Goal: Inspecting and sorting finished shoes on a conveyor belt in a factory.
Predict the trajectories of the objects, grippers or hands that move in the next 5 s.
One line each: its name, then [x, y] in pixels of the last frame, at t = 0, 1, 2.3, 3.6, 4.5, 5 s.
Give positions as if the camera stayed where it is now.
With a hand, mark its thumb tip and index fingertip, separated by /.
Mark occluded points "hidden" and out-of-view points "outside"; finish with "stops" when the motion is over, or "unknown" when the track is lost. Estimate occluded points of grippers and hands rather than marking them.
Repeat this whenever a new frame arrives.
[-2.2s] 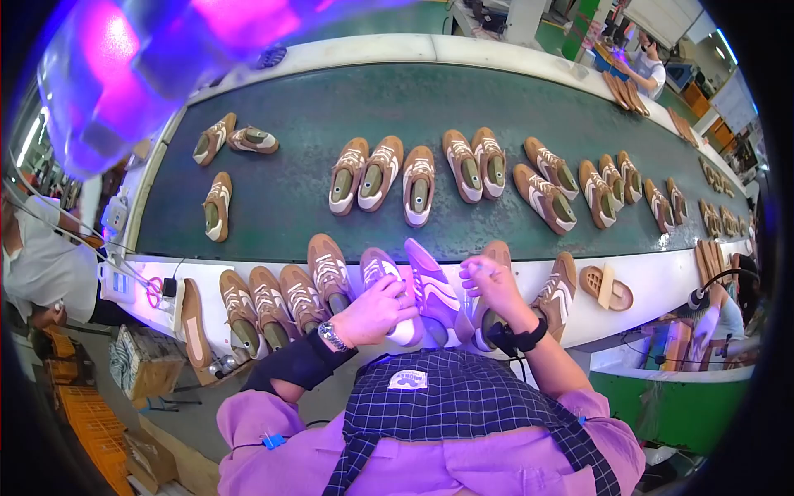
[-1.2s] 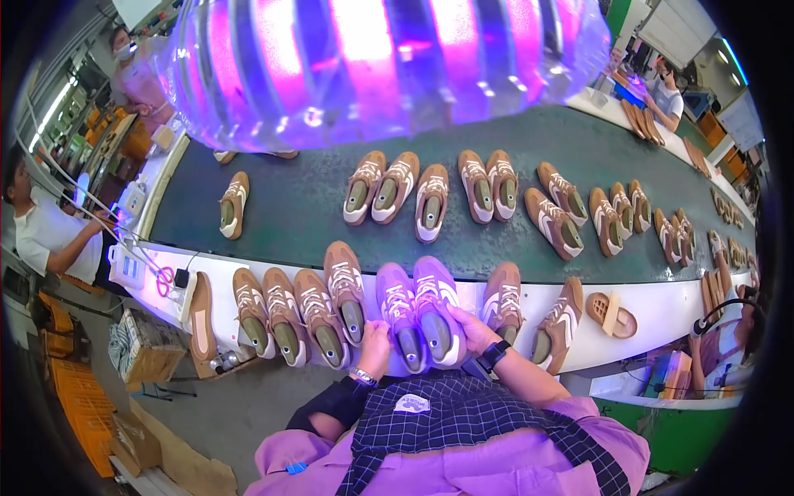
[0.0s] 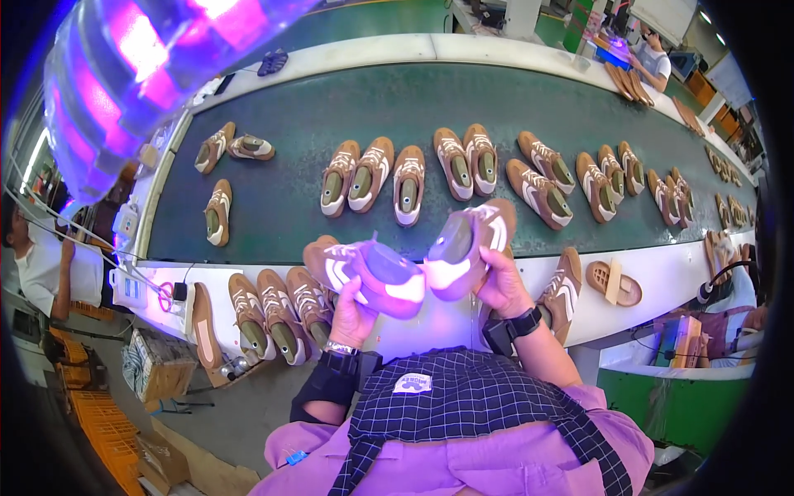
brown sneaker with white stripes: [366, 273] [378, 265] hidden [308, 226] [272, 202] [269, 213]
brown sneaker with white stripes: [471, 248] [498, 254] [507, 255] [472, 271] [317, 114] [317, 114]
right hand: [483, 248]/[468, 235] [499, 258]/[487, 248] [505, 260]/[495, 250] [494, 267]/[465, 267] [358, 124]/[359, 129] [342, 190]/[364, 183]

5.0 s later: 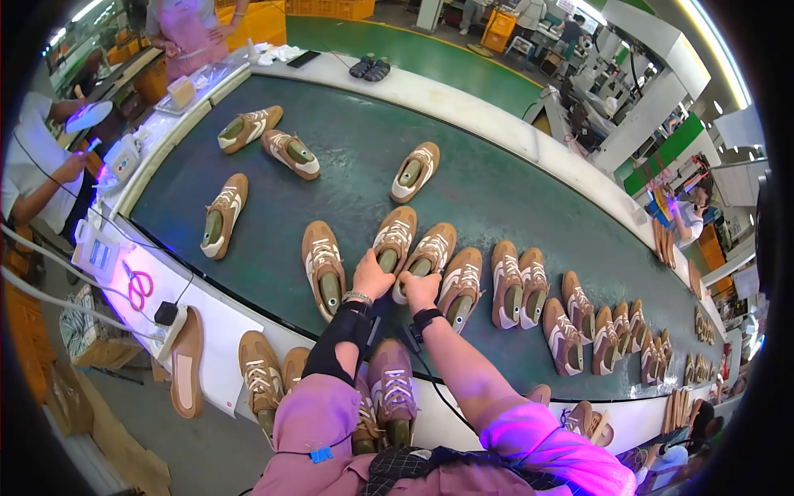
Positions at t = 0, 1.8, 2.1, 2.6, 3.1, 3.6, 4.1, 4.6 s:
brown sneaker with white stripes: [391, 246] [493, 425] [518, 420] [497, 394] stops
brown sneaker with white stripes: [426, 258] [554, 433] [566, 419] [590, 396] stops
left hand: [390, 276]/[374, 255] [480, 439]/[487, 411] [504, 432]/[518, 401] [489, 405]/[486, 378] [490, 402]/[489, 376] [492, 403]/[487, 375] stops
right hand: [405, 274]/[429, 274] [575, 454]/[553, 432] [590, 428]/[571, 410] [602, 406]/[595, 397] [599, 408]/[591, 398] stops

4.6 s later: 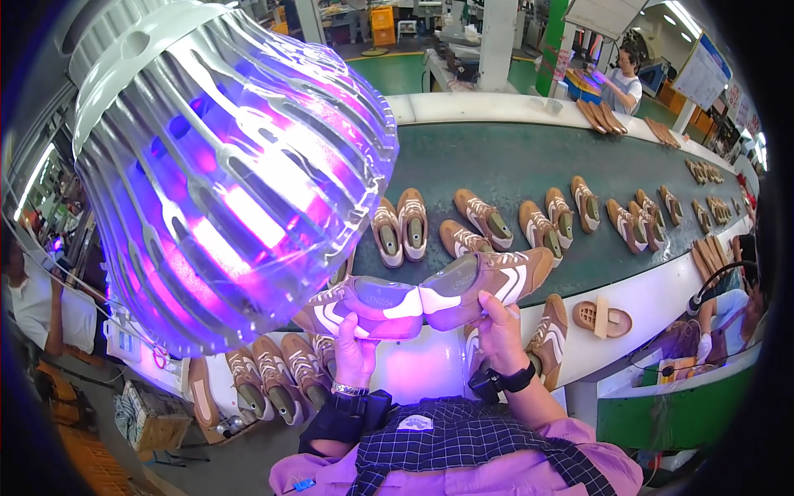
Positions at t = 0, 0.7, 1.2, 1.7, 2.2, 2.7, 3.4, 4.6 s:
brown sneaker with white stripes: [362, 309] [282, 269] [277, 276] [268, 278] stops
brown sneaker with white stripes: [484, 285] [434, 316] [356, 274] [324, 194] stops
brown sneaker with white stripes: [346, 249] [346, 249] [346, 249] [349, 257] [355, 260] [357, 270] [415, 296] [393, 328]
brown sneaker with white stripes: [387, 232] [387, 232] [387, 232] [387, 232] [392, 232] [405, 260] [474, 303] [453, 323]
left hand: [353, 315]/[355, 300] [272, 264]/[267, 272] [300, 291]/[282, 294] [337, 270]/[316, 256] [346, 274]/[326, 261] [328, 288]/[337, 274] [424, 369]/[390, 292] [374, 338]/[394, 316]
right hand: [486, 295]/[481, 287] [459, 301]/[433, 307] [386, 263]/[362, 270] [363, 222]/[375, 211] [372, 246]/[390, 230] [398, 263]/[391, 262] [509, 342]/[482, 305] [492, 326]/[455, 309]

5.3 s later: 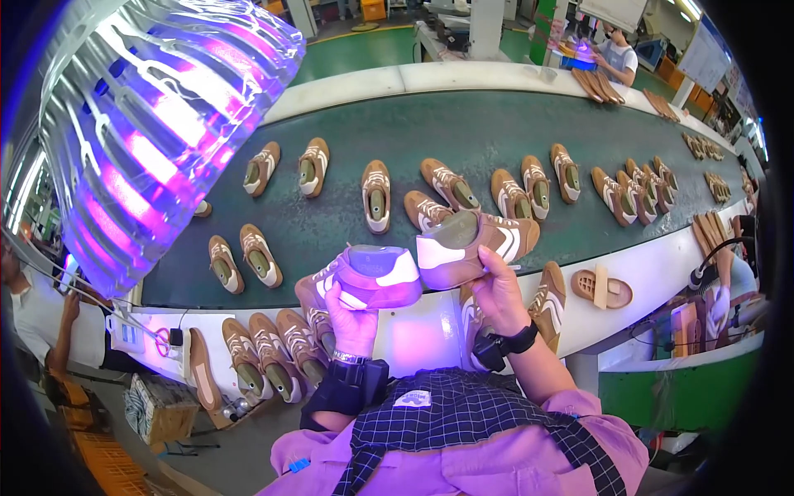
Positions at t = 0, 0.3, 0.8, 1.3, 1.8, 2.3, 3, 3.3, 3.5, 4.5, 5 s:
brown sneaker with white stripes: [362, 278] [358, 274] [357, 274] [356, 275] [355, 278] [325, 255] [302, 235] [308, 229] [299, 234] [366, 299] [385, 321]
brown sneaker with white stripes: [475, 248] [475, 253] [472, 256] [473, 257] [476, 256] [401, 225] [324, 194] [302, 171] stops
brown sneaker with white stripes: [376, 196] [376, 196] [376, 196] [376, 196] [376, 196] [376, 196] [376, 196] [376, 196] [334, 201] [286, 238] [286, 238]
left hand: [337, 282]/[347, 264] [332, 279]/[342, 261] [331, 277]/[342, 259] [335, 279]/[344, 263] [334, 282]/[340, 266] [305, 238]/[327, 231] [311, 256]/[294, 251] [316, 254]/[299, 246] [308, 259]/[291, 252] [347, 297]/[375, 293] [366, 320]/[390, 318]
right hand: [485, 250]/[477, 236] [482, 254]/[474, 244] [479, 256]/[472, 248] [478, 259]/[470, 253] [476, 264]/[472, 253] [477, 268]/[458, 267] [343, 182]/[328, 178] [351, 164]/[359, 168] [344, 209]/[362, 194] [457, 291]/[459, 278] [456, 323]/[475, 301]

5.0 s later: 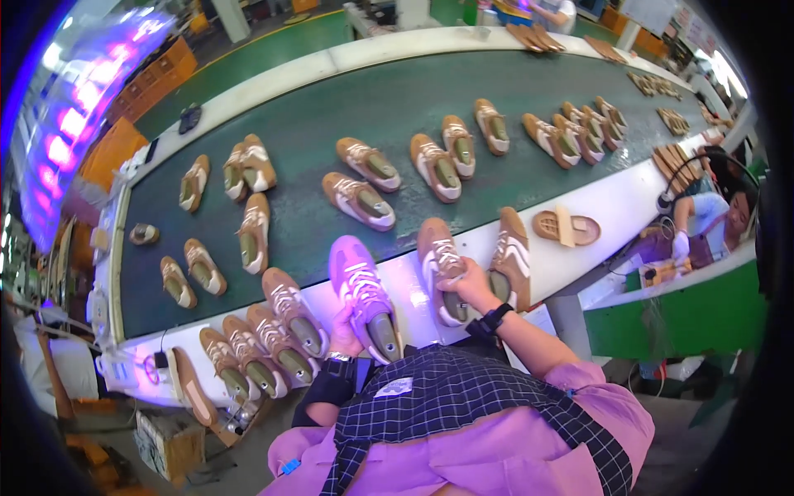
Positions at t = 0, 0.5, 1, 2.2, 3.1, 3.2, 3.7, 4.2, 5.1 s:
brown sneaker with white stripes: [365, 298] [358, 293] [361, 258] [350, 295] hidden hidden hidden hidden hidden
brown sneaker with white stripes: [359, 201] [359, 201] [359, 201] [359, 201] [336, 246] [339, 257] [331, 267] [367, 267] [361, 264]
brown sneaker with white stripes: [368, 164] [368, 164] [368, 164] [368, 164] [368, 164] [354, 156] [363, 182] [433, 236] [432, 223]
brown sneaker with white stripes: [510, 258] [510, 253] [504, 256] [527, 248] stops
left hand: [344, 300]/[371, 293] [335, 295]/[376, 288] [330, 248]/[365, 234] [328, 286]/[349, 275] [311, 246]/[341, 235] [317, 256]/[343, 249] [307, 271]/[347, 260] [345, 280]/[383, 252] [330, 273]/[376, 242]
right hand: [442, 285]/[458, 259] [508, 252]/[525, 241] [512, 250]/[503, 248] [445, 203]/[452, 189] [368, 215]/[363, 215] [361, 183]/[370, 170] [380, 186]/[371, 184] [478, 260]/[447, 222] [466, 241]/[433, 215]

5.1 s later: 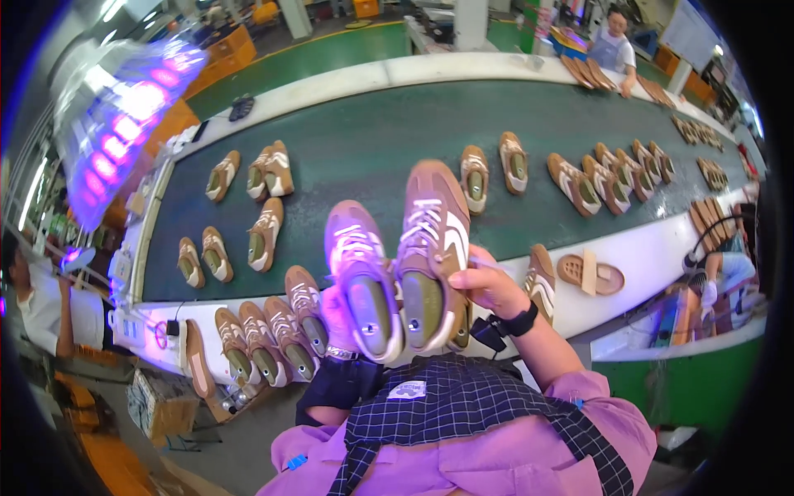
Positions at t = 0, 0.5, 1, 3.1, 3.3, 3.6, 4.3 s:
brown sneaker with white stripes: [362, 280] [348, 289] [352, 260] [357, 262] [355, 263] [344, 265] [373, 277]
brown sneaker with white stripes: [433, 254] [416, 269] [460, 234] [460, 238] [460, 239] [467, 237] [465, 252]
left hand: [330, 284]/[380, 263] [330, 280]/[351, 259] [327, 264]/[338, 250] [335, 265]/[346, 254] [335, 266]/[345, 254] [334, 267]/[338, 255] [349, 272]/[365, 256]
right hand: [456, 278]/[433, 248] [434, 261]/[413, 251] [478, 224]/[466, 217] [475, 229]/[462, 224] [475, 230]/[462, 226] [477, 229]/[466, 222] [485, 232]/[467, 230]

